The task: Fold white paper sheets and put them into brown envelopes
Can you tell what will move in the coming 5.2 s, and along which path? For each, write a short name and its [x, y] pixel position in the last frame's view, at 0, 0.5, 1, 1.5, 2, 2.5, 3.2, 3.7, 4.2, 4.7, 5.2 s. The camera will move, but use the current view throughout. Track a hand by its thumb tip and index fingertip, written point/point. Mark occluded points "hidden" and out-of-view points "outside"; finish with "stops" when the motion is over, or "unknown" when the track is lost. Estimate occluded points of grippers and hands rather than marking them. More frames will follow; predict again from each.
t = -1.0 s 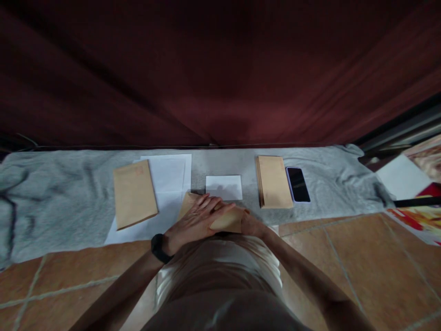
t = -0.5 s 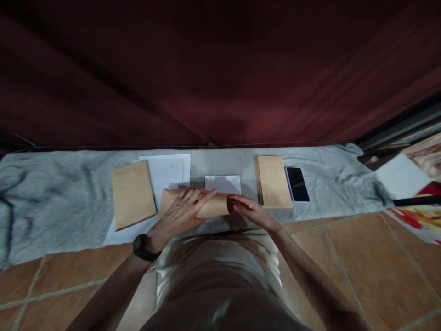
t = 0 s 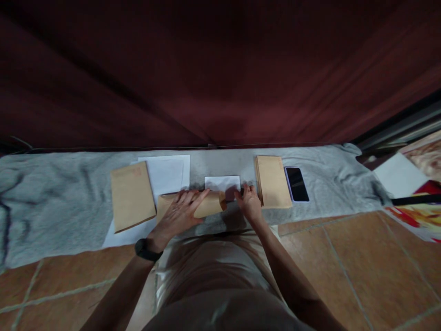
brown envelope: [191, 206] [190, 206] [192, 206] [187, 201] [189, 202] [198, 204] [221, 174] [222, 176] [225, 178] [225, 179] [221, 177]
folded white paper sheet: [223, 187] [222, 187] [225, 188] [243, 189] [239, 202] [233, 202] hidden hidden hidden hidden hidden
left hand: [201, 217]/[208, 191] [200, 217]/[208, 192] [199, 218]/[207, 193] [198, 211]/[202, 186] [200, 213]/[205, 188] [207, 218]/[213, 190] [215, 193]/[206, 180] [221, 190]/[216, 189] [220, 188]/[215, 186] [219, 187]/[215, 187] [214, 184]/[210, 184]
right hand: [237, 193]/[243, 185] [236, 193]/[240, 189] [239, 192]/[242, 192] [258, 194]/[256, 196] [252, 203]/[252, 208] [239, 202]/[240, 210] [240, 192]/[238, 194] [236, 197]/[235, 200] [235, 198]/[235, 202] [234, 198]/[235, 202] [242, 202]/[237, 200]

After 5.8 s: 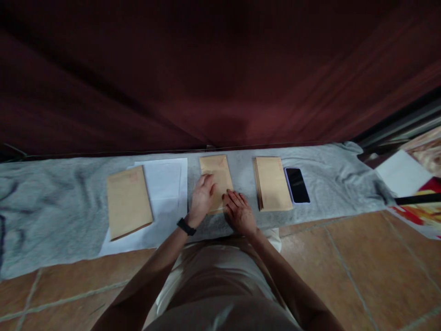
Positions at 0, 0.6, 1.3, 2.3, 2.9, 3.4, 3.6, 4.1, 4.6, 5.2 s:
left hand: [214, 184]/[215, 175] [222, 170]/[227, 161] [230, 197]/[236, 185] [229, 226]/[234, 210] [229, 227]/[232, 211] [221, 219]/[224, 212] [217, 217]/[222, 209] [214, 214]/[219, 210] [215, 210]/[218, 206] [216, 219]/[224, 207]
right hand: [227, 208]/[223, 196] [227, 207]/[222, 196] [237, 204]/[234, 190] [211, 172]/[207, 163] [211, 195]/[203, 189] [222, 208]/[212, 203] [228, 213]/[221, 206] [232, 208]/[229, 208] [233, 204]/[230, 204] [231, 205]/[227, 203]

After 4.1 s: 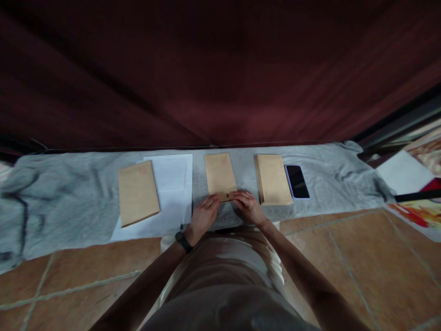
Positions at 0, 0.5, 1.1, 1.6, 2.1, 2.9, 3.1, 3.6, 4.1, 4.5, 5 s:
left hand: [217, 206]/[222, 203] [218, 202]/[221, 199] [219, 211]/[226, 200] [223, 215]/[226, 199] [217, 216]/[219, 198] [216, 201]/[212, 188] [217, 197]/[211, 186] [226, 190]/[221, 180] [219, 197]/[215, 187] [213, 197]/[215, 190] [232, 168]/[234, 158]
right hand: [234, 201]/[231, 201] [235, 197]/[232, 197] [233, 198]/[229, 196] [223, 215]/[225, 196] [220, 217]/[222, 198] [225, 213]/[230, 196] [226, 210]/[230, 195] unknown

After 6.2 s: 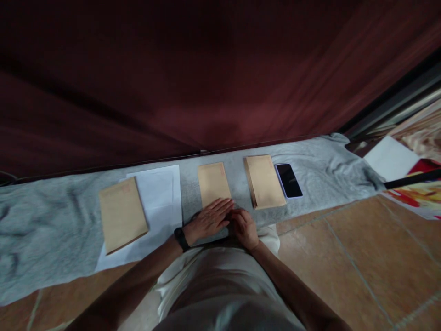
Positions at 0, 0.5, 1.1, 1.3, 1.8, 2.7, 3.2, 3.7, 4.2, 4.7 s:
brown envelope: [215, 188] [215, 189] [215, 189] [214, 189] [215, 189] [210, 175] [213, 189] [214, 190] [218, 191] [230, 185]
left hand: [229, 223]/[236, 209] [226, 234]/[227, 221] [215, 236]/[217, 218] [214, 237]/[214, 218] [212, 233]/[213, 217] [205, 199]/[204, 199] [207, 208]/[207, 212] [206, 207]/[205, 220] [212, 202]/[212, 214] [205, 194]/[207, 199]
right hand: [235, 221]/[227, 220] [226, 224]/[219, 211] [235, 224]/[228, 213] [232, 225]/[226, 213] [238, 218]/[232, 209] [219, 209]/[219, 210] [218, 214]/[222, 219] [229, 212]/[229, 210] [229, 215]/[219, 198] [245, 206]/[241, 199]

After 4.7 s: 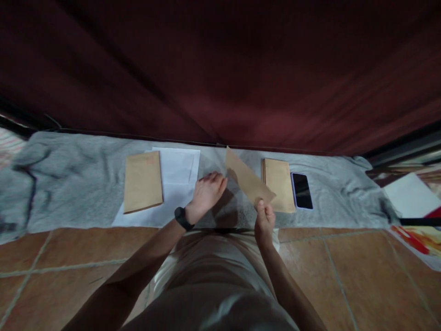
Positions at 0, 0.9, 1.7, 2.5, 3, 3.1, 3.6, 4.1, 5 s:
brown envelope: [248, 179] [243, 182] [243, 175] [238, 183] [234, 185] stops
left hand: [223, 181]/[223, 187] [232, 208]/[240, 203] [242, 204]/[239, 204] [233, 206]/[225, 203] [242, 192]/[246, 182] [243, 187]/[246, 176] [244, 175]/[245, 166] [243, 187]/[246, 178] [241, 219]/[245, 205]
right hand: [260, 202]/[256, 194] [248, 203]/[248, 203] [266, 199]/[261, 204] [253, 204]/[252, 207] [247, 204]/[248, 205] [247, 204]/[248, 205] [247, 204]/[248, 205] [247, 204]/[247, 206] [250, 206]/[247, 206]

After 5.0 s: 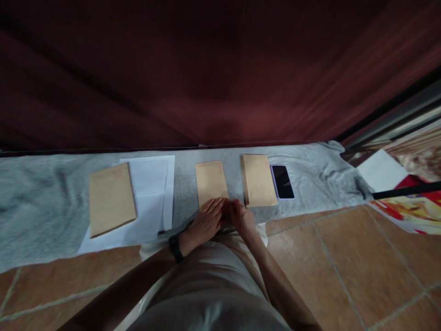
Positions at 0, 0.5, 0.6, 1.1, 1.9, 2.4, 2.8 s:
left hand: [223, 221]/[227, 206] [224, 228]/[225, 216] [222, 225]/[225, 215] [212, 220]/[223, 214] [219, 224]/[224, 211] [220, 227]/[225, 212] [221, 227]/[225, 212]
right hand: [232, 206]/[230, 207] [215, 197]/[211, 187] [215, 193]/[211, 183] [216, 182]/[214, 173] [211, 179]/[210, 169] [213, 175]/[215, 163] [216, 185]/[217, 172]

